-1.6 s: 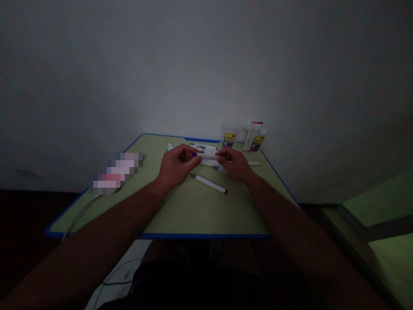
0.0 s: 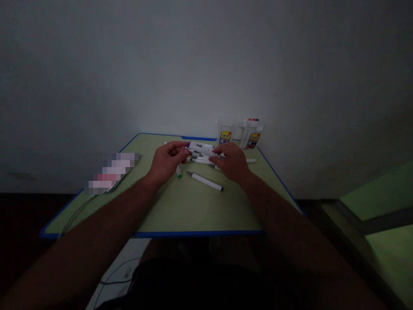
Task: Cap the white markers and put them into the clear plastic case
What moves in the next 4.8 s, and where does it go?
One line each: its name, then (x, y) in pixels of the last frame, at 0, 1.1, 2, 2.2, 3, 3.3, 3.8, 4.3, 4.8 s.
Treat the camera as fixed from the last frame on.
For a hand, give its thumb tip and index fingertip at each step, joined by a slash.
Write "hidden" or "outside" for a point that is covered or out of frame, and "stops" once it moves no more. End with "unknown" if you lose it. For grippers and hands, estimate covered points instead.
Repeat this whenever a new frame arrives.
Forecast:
white marker with purple ends: (205, 152) (215, 150) (206, 148) (207, 149) (215, 143) (224, 140) (266, 111) (271, 114) (257, 126)
left hand: (192, 153)/(190, 147) (195, 162)/(195, 157) (186, 154)/(185, 150) (186, 154)/(185, 150) (186, 156)/(186, 150) (185, 156)/(185, 152) (185, 156)/(186, 154) stops
right hand: (210, 158)/(212, 155) (209, 152)/(213, 150) (221, 143)/(223, 143) (222, 143)/(223, 143) (232, 138)/(234, 134) (241, 135)/(243, 130) (287, 101)/(291, 98) (282, 102)/(281, 98) (266, 117)/(264, 113)

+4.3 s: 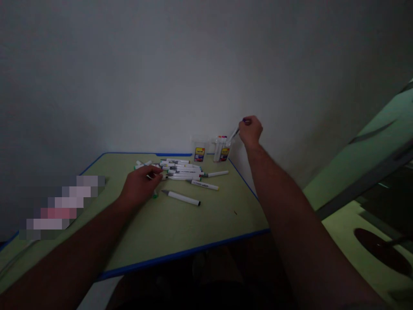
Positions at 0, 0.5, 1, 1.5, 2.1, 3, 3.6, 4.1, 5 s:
white marker with purple ends: (236, 133) (227, 142) (225, 147) hidden hidden hidden hidden hidden hidden
left hand: (162, 175)/(162, 173) (163, 175)/(163, 174) (164, 176)/(164, 175) (164, 176)/(163, 174) (153, 172)/(155, 170) (134, 169)/(136, 167) (135, 172)/(137, 169) stops
right hand: (242, 123)/(241, 120) (232, 134)/(231, 131) (229, 139)/(227, 136) (228, 139)/(228, 134) (218, 134)/(216, 134) (203, 164)/(201, 167) (193, 173)/(196, 176) (189, 181)/(193, 183) (184, 202)/(181, 197)

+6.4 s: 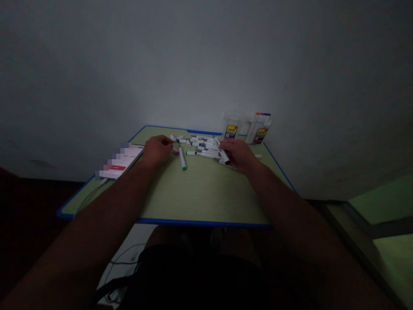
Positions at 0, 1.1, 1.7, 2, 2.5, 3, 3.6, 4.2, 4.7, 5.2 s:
white marker with dark end: (222, 152) (219, 154) (219, 153) (221, 152) (221, 153) (219, 154) (219, 155) (218, 156) (217, 156) (215, 158)
white marker cap with dark end: hidden hidden (186, 134) (186, 141) (187, 144) stops
left hand: (171, 145)/(172, 143) (180, 146)/(183, 142) (186, 137)/(185, 137) (185, 141)/(189, 141) (186, 143)/(189, 142) (188, 144)/(190, 143) stops
right hand: (218, 146)/(219, 147) (214, 149)/(215, 148) (215, 148)/(215, 148) (217, 147)/(218, 148) (217, 148)/(217, 148) (215, 149)/(216, 149) (214, 150)/(215, 149) (214, 151)/(215, 150) (213, 151)/(214, 150) (212, 156)/(210, 153)

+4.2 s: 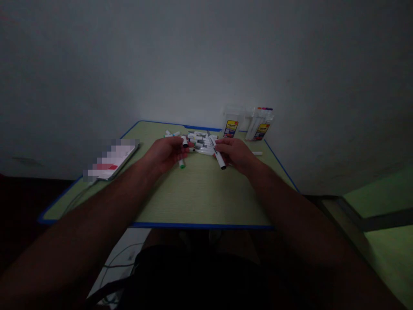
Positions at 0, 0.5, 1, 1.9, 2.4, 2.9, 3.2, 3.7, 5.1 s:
white marker cap with dark end: (185, 142) (185, 141) (186, 142) (187, 144) (187, 144) (187, 145) (185, 146) (188, 149) (196, 145)
left hand: (184, 142)/(188, 137) (184, 142)/(189, 137) (185, 142)/(190, 139) (188, 142)/(190, 142) (188, 143)/(190, 141) (187, 143)/(189, 142) (187, 143)/(188, 143) (191, 145)/(190, 147) (201, 151)/(199, 144)
right hand: (213, 148)/(214, 148) (212, 149)/(213, 148) (211, 153)/(209, 151) (214, 149)/(212, 149) (217, 144)/(222, 143) (216, 146)/(219, 145) (216, 147)/(219, 147) (213, 150)/(215, 150) (211, 154)/(211, 153)

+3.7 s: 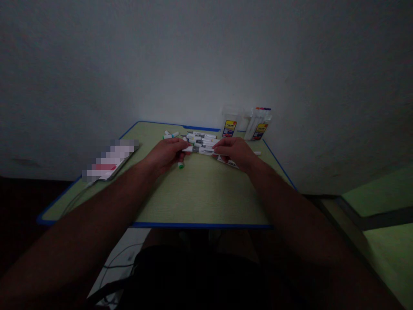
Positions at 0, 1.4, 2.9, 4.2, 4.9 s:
white marker cap with dark end: (187, 149) (195, 145) (188, 148) stops
left hand: (190, 145)/(189, 148) (200, 151)/(198, 144) (193, 152)/(192, 148) (193, 148)/(192, 145) (193, 148)/(192, 144)
right hand: (212, 150)/(214, 150) (210, 154)/(210, 152) (207, 151)/(209, 143) (217, 149)/(219, 142) (216, 149)/(217, 142)

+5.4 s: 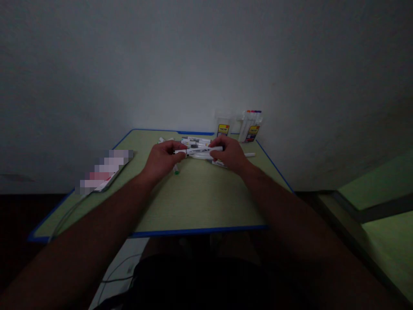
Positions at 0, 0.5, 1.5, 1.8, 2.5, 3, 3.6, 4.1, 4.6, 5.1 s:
right hand: (210, 154)/(211, 148) (209, 153)/(210, 149) (207, 154)/(206, 150) (204, 150)/(209, 147) (201, 154)/(202, 146) (209, 147)/(206, 144) (210, 147)/(214, 145) stops

